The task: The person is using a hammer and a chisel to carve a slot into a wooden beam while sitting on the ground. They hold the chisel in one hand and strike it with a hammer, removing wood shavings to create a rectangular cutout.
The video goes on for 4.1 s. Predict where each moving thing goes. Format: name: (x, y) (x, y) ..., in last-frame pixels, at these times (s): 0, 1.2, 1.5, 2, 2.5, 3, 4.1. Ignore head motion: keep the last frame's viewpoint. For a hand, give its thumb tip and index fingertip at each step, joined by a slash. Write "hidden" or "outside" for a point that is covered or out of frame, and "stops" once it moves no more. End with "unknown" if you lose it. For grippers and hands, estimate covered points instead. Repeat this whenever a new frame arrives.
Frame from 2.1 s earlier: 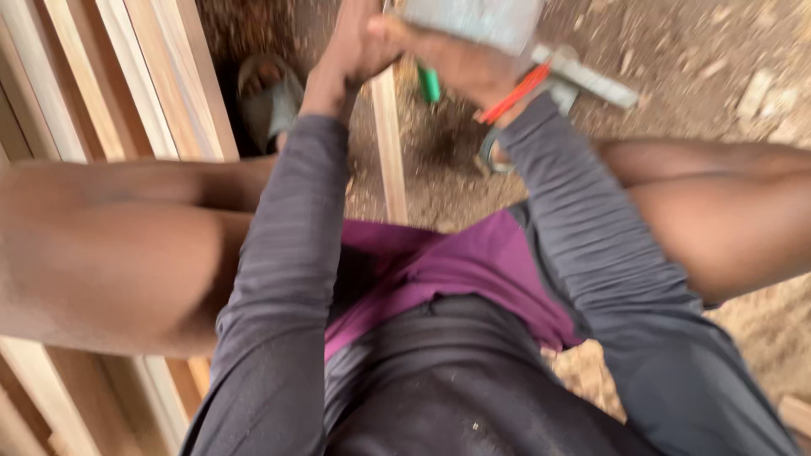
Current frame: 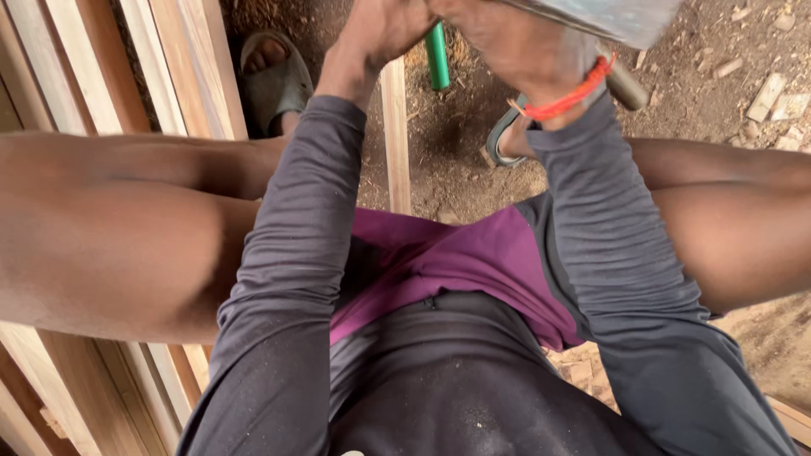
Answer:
steel-headed hammer with long handle: (608, 15) (577, 16) (579, 18) (541, 6) (537, 10) (587, 3) outside
left hand: (446, 9)/(432, 1) outside outside (443, 21)/(426, 11) (440, 22)/outside unknown
right hand: (408, 33)/(419, 17) (443, 36)/(466, 24) (444, 42)/(463, 25) (424, 21)/(444, 19) (427, 42)/(433, 17) (438, 19)/outside (408, 47)/outside

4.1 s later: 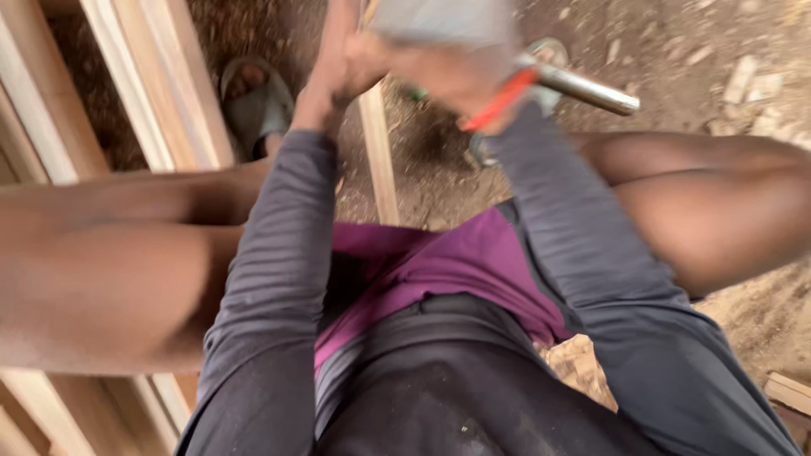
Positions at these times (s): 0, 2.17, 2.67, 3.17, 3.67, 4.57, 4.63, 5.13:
steel-headed hammer with long handle: (444, 20) (517, 66) (428, 75) (496, 59) (407, 77) (443, 65) (450, 56) (455, 41)
right hand: (371, 84)/(374, 38) (398, 74)/(383, 50) (353, 92)/(363, 44) (367, 82)/(375, 33) (351, 108)/(369, 26) (364, 100)/(384, 15) (373, 93)/(374, 27) (382, 78)/(379, 28)

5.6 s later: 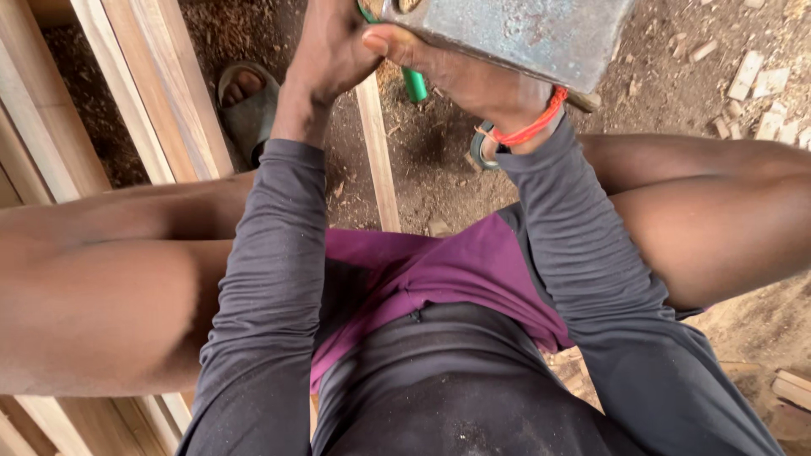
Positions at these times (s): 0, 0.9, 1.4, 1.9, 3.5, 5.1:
steel-headed hammer with long handle: (520, 30) (537, 48) (556, 44) (552, 49) (403, 35) (538, 32)
flat-tipped chisel with green handle: (369, 10) outside (338, 10) (346, 12) hidden hidden
left hand: (410, 31)/outside outside outside outside (381, 8)/(368, 6) unknown
right hand: (383, 50)/(396, 34) (459, 35)/(468, 13) (509, 5)/outside (499, 11)/(485, 8) (357, 77)/(364, 30) (379, 50)/(383, 45)

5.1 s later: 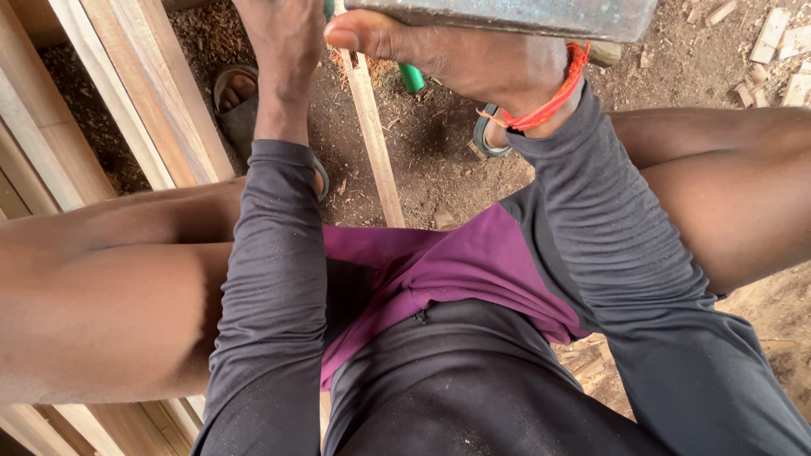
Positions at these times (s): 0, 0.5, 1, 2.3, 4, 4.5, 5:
steel-headed hammer with long handle: (520, 13) (488, 17) (353, 28) outside (363, 5) outside outside
right hand: (348, 48)/(356, 42) (314, 43)/(307, 47) (311, 62)/(314, 17) (366, 24)/outside (305, 38)/outside unknown

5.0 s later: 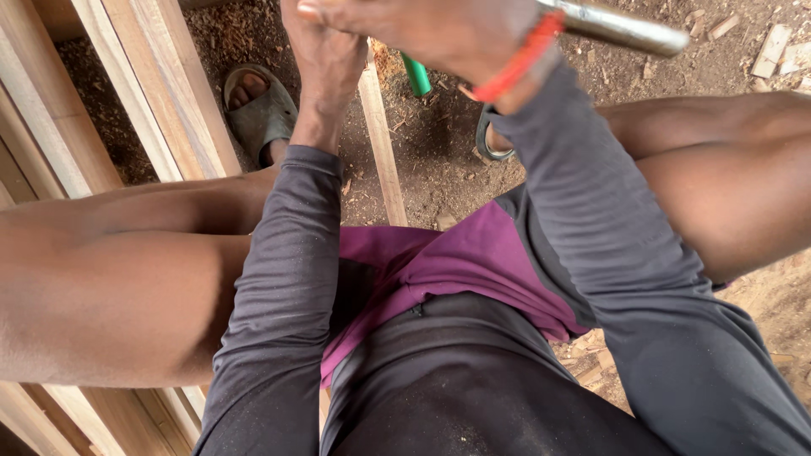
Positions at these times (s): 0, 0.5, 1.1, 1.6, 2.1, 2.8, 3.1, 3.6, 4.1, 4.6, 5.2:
steel-headed hammer with long handle: outside outside (446, 4) (450, 1) (591, 51) (385, 27) (460, 8) (454, 3) (368, 13) outside (538, 3)
flat-tipped chisel with green handle: hidden hidden hidden (351, 28) hidden hidden hidden hidden hidden hidden outside
left hand: (365, 1)/outside (382, 12)/outside (386, 7)/outside outside/(359, 2) unknown

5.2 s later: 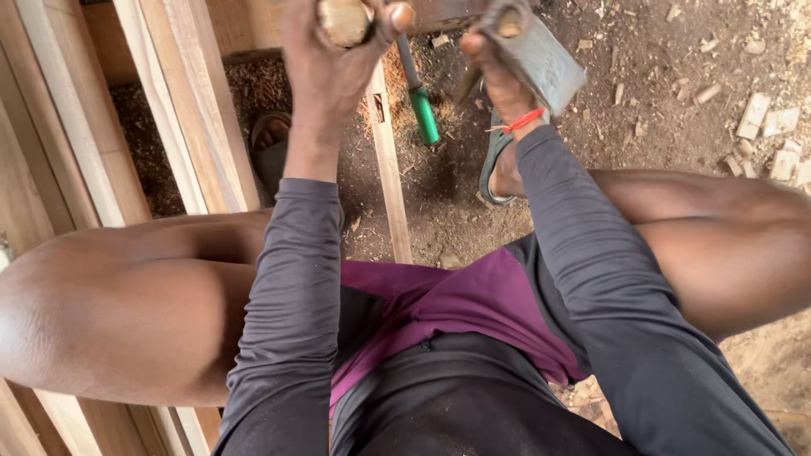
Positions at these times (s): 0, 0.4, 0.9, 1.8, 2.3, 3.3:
steel-headed hammer with long handle: (532, 57) (566, 60) (568, 63) (569, 62) (557, 57) (561, 56)
flat-tipped chisel with green handle: (347, 25) (338, 25) (322, 68) stops
narrow pointed chisel with green handle: (417, 89) (417, 89) (417, 89) (414, 86) (343, 30) (346, 48)
left hand: (396, 30)/(363, 4) (360, 95)/(372, 77) (376, 97)/(391, 70) (423, 112)/(434, 90) (379, 0)/outside (373, 11)/(369, 19)
right hand: (472, 52)/(476, 30) (520, 32)/outside (520, 33)/outside (526, 26)/(530, 3) (509, 29)/(518, 3) (513, 32)/(512, 9)

